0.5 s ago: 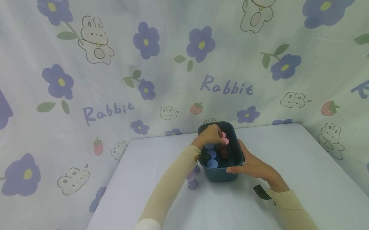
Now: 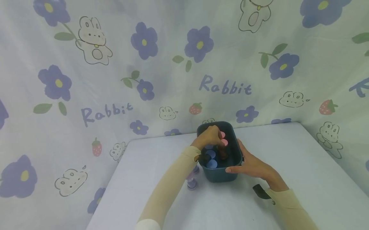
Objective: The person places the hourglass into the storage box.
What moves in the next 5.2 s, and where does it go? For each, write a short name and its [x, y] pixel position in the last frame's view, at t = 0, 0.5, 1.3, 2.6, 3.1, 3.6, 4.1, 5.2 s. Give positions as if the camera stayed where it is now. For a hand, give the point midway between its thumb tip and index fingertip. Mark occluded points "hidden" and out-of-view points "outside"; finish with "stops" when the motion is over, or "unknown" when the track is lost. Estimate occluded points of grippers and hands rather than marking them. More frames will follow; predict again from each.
purple hourglass: [196, 169] [196, 169] [196, 169] [196, 169] [196, 169] [196, 169] [189, 160] [180, 152]
left hand: [218, 144] [218, 145] [211, 134] [176, 146] [178, 150] [183, 157] [184, 158] [175, 149]

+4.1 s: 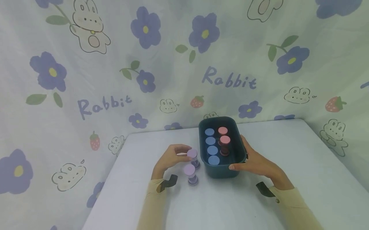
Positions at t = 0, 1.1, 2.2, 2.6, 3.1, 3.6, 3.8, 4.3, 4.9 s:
purple hourglass: [194, 158] [184, 150] [190, 135] [205, 133] [219, 137] [224, 142] [226, 144] [228, 148] [228, 151]
left hand: [186, 155] [176, 145] [181, 129] [196, 127] [212, 131] [218, 136] [221, 138] [222, 144] [223, 147]

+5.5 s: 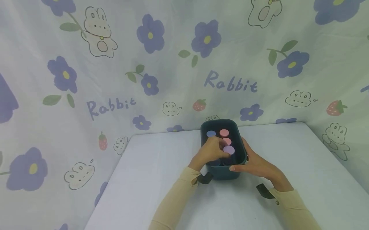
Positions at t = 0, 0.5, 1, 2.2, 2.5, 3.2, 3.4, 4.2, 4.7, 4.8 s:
left hand: [223, 152] [223, 154] [223, 153] [217, 146] [202, 141] [183, 149] [182, 152] [183, 169] [184, 173] [184, 174]

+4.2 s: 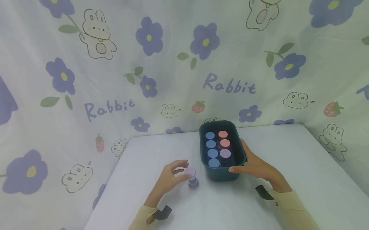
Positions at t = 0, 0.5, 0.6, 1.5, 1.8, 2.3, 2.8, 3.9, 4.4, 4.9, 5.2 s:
purple hourglass: [192, 178] [192, 178] [192, 177] [191, 173] [194, 169] [204, 155] [216, 146] [228, 154] [231, 156] [231, 158] [232, 160]
left hand: [184, 170] [184, 174] [184, 174] [185, 168] [188, 162] [196, 148] [209, 141] [224, 150] [226, 153] [226, 155] [227, 159]

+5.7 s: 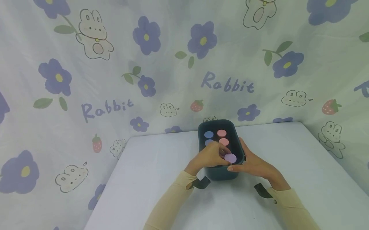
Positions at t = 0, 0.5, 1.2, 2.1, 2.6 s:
left hand: [224, 161] [225, 162] [224, 163] [223, 162] [215, 149]

